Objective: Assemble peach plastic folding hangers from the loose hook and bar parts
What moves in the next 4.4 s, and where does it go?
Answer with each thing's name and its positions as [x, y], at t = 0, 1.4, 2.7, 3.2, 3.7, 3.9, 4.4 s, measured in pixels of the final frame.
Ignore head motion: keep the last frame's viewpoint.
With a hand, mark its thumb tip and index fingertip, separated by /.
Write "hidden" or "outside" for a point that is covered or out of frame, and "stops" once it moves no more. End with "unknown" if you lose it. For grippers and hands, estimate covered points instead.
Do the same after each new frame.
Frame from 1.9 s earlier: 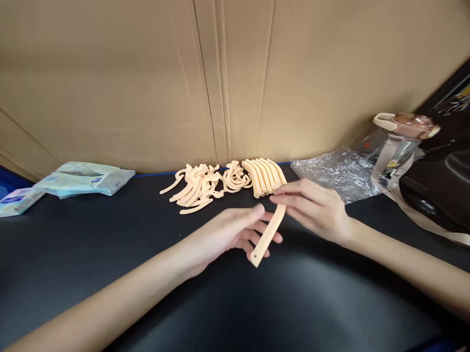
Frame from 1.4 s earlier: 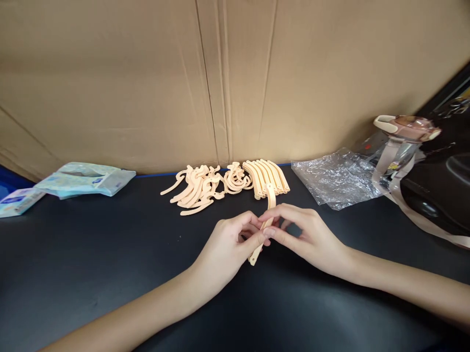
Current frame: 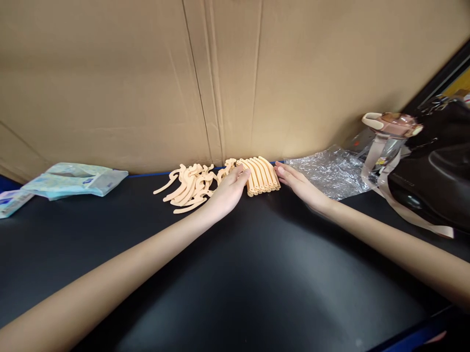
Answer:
right hand: [277, 167]/[271, 161] [243, 254]/[233, 223] stops

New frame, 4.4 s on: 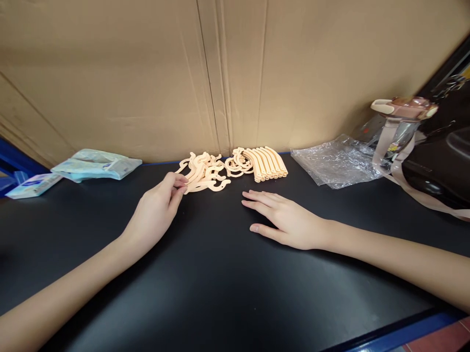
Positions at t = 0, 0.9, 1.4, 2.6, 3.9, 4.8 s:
flat peach S-shaped hanger clip: [205, 183] [239, 214] [239, 216] [239, 240] [247, 243] [242, 231]
flat peach S-shaped hanger clip: hidden [208, 189] [208, 189] [223, 201] [236, 220] [240, 226]
left hand: [186, 189]/[185, 189] [210, 209]/[210, 211] [216, 215]/[217, 214] [218, 220]/[221, 214] [231, 238]/[236, 226] [227, 240]/[239, 235]
right hand: [250, 230]/[241, 205] [258, 216]/[256, 202] [253, 225]/[255, 227] [254, 228]/[250, 231] [256, 218]/[254, 217] [253, 221]/[249, 219]

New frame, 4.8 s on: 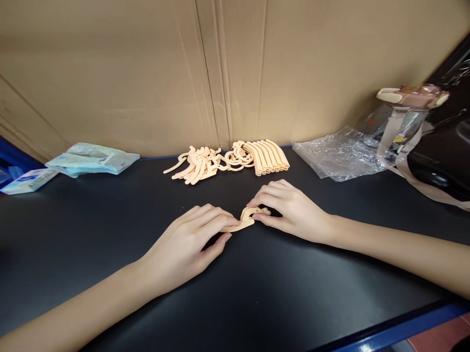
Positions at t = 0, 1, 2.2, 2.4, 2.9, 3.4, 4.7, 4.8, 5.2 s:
flat peach S-shaped hanger clip: [243, 225] [242, 228] [239, 227] [239, 228] [246, 250] stops
flat peach S-shaped hanger clip: [241, 219] [240, 221] [237, 219] [237, 221] [244, 241] stops
peach plastic hanger hook: hidden hidden [233, 150] [235, 165] [247, 206] [245, 212] stops
left hand: [228, 234]/[240, 228] [230, 235]/[243, 233] [229, 233]/[242, 233] [229, 235]/[242, 235] [234, 250]/[243, 247] [224, 221]/[233, 214] [222, 221]/[229, 209] stops
right hand: [254, 215]/[250, 212] [257, 200]/[252, 199] [242, 151]/[243, 158] [243, 167]/[244, 172] [255, 205]/[258, 208] [258, 207]/[255, 211] [288, 153]/[281, 159] [288, 152]/[282, 159] [283, 163]/[278, 157]

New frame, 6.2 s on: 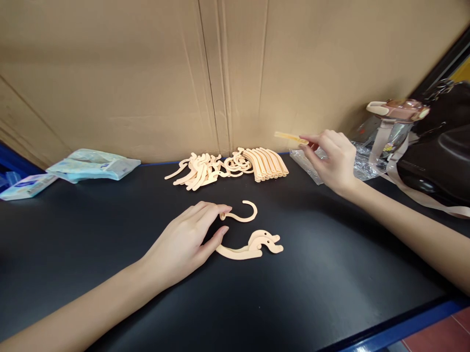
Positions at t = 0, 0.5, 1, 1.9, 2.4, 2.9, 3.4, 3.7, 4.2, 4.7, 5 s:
peach curved hanger bar: [296, 139] [244, 187] [241, 203] [242, 207] [242, 207] [242, 207] [245, 213] [242, 213] [243, 212] [242, 211] [239, 211]
peach curved hanger bar: [280, 161] [280, 161] [280, 161] [281, 161] [283, 160] [288, 159] [279, 143] [248, 182] [240, 204] stops
peach plastic hanger hook: [245, 219] [251, 230] stops
left hand: [224, 227]/[231, 215] [221, 226]/[235, 220] [220, 210]/[222, 209] [220, 211]/[224, 211] [220, 211]/[224, 210] [220, 211]/[224, 210] [219, 213]/[227, 210] [218, 214]/[217, 213] [218, 215]/[218, 203] [218, 215]/[222, 208] [219, 211]/[213, 214]
right hand: [302, 145]/[296, 143] [271, 192]/[272, 196] [261, 205]/[264, 208] [289, 162]/[285, 165] [290, 167]/[291, 167] [298, 166]/[303, 175] [295, 152]/[296, 161] [274, 183]/[276, 188] [261, 205]/[260, 205] [259, 209]/[259, 205] [259, 218]/[259, 208]

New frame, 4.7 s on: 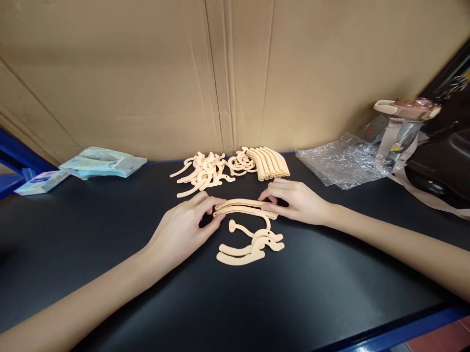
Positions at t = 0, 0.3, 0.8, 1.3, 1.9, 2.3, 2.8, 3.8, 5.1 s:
peach plastic hanger hook: [254, 234] [254, 234] [254, 234] [254, 234] [253, 236] [254, 228] [246, 208] [269, 188] [265, 182]
left hand: [222, 212]/[225, 206] [223, 209]/[217, 211] [223, 211]/[222, 206] [222, 211]/[225, 202] [229, 230]/[244, 227] [229, 230]/[242, 228] [225, 223]/[236, 223] [222, 211]/[221, 204] [211, 203]/[213, 202]
right hand: [262, 208]/[262, 203] [262, 216]/[263, 206] [264, 205]/[266, 204] [264, 201]/[265, 199] [267, 194]/[264, 195] [270, 192]/[268, 196] [265, 208]/[267, 197] [265, 199]/[260, 197] [265, 192]/[264, 192]

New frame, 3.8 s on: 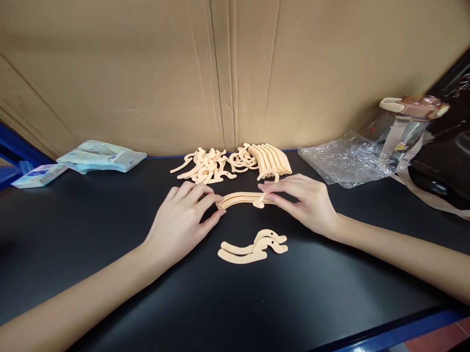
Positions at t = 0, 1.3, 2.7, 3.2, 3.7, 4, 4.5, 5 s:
peach curved hanger bar: [244, 199] [245, 208] [216, 240] [219, 213] [228, 214] [226, 208] [234, 206] [215, 212]
peach plastic hanger hook: [270, 186] [266, 179] [265, 179] [265, 180] [265, 181] [266, 182] [261, 189] [259, 192]
left hand: [222, 207]/[221, 200] [212, 199]/[213, 199] [238, 225]/[216, 213] [223, 212]/[226, 212] [202, 220]/[223, 204] [201, 216]/[222, 208] [221, 215]/[233, 205] [236, 221]/[242, 225]
right hand: [266, 196]/[261, 194] [267, 189]/[265, 189] [263, 194]/[256, 193] [262, 199]/[254, 192] [261, 204]/[253, 191] [260, 206]/[253, 193] [256, 214]/[255, 204] [258, 215]/[249, 192]

